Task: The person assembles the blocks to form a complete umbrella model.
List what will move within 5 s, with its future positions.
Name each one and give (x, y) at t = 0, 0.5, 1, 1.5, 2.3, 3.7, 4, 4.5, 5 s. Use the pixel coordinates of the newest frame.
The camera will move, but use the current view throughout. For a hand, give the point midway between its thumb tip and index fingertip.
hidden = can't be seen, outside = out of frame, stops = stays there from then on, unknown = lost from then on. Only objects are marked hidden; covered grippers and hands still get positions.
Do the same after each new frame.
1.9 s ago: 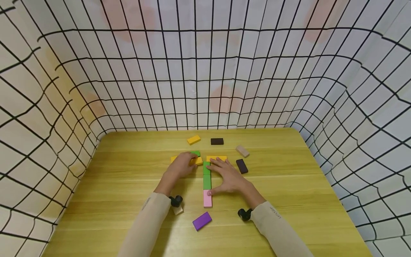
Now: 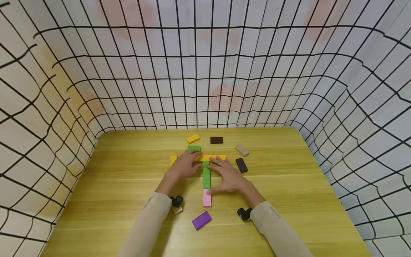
black block: (241, 165) (241, 165) (241, 165) (241, 165) (241, 166) (237, 160) (233, 156) (231, 154) (230, 154)
left hand: (206, 159) (211, 175) unknown
right hand: (210, 178) (210, 177) (210, 177) (211, 177) (237, 165) (237, 160) (233, 156) (230, 154) (230, 154)

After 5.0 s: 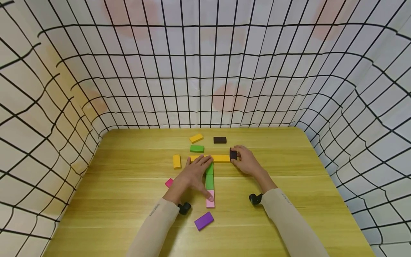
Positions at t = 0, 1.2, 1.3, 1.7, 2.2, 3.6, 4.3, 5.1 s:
beige wooden block: hidden (245, 150) (245, 150) (245, 149) (246, 150) (232, 143) (225, 142) (225, 142)
right hand: (233, 154) (246, 148) (247, 148) (248, 149) (248, 149) (234, 142) (228, 141) (230, 142)

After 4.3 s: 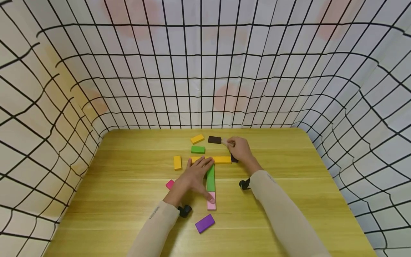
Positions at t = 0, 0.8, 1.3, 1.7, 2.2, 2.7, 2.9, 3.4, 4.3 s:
right hand: (229, 143) (231, 143) (230, 143) (225, 142) (220, 145) (221, 145) (222, 145) (226, 150) (225, 150)

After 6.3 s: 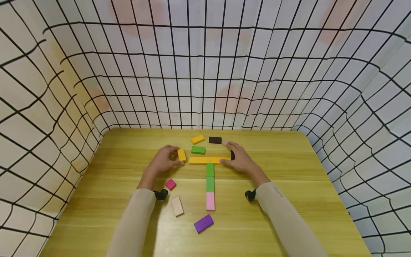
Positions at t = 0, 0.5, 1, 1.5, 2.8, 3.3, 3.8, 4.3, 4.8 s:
green block: (198, 150) (198, 150) (198, 150) (198, 150) (198, 150) (199, 150) (193, 145) (187, 143) (188, 143)
left hand: (185, 155) (188, 156) (189, 156) (188, 156) (200, 148) (201, 149) (196, 145) (189, 143) (190, 142)

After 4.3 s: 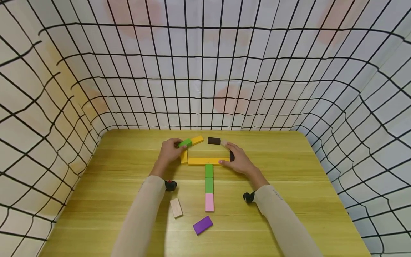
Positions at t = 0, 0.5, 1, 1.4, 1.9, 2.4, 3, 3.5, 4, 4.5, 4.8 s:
left hand: (188, 144) (189, 143) (192, 144) (191, 143) (191, 144) (191, 144) (193, 140) (201, 140) stops

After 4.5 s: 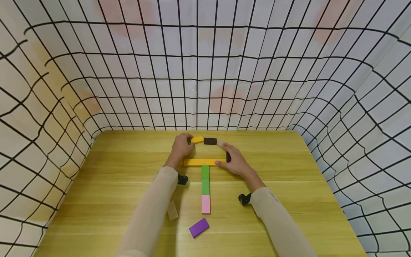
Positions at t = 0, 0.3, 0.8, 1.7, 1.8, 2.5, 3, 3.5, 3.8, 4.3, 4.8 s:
left hand: (196, 140) (196, 141) (197, 141) (196, 143) (195, 145) (190, 152) (186, 154) (180, 163) (183, 170) (189, 185) (202, 207)

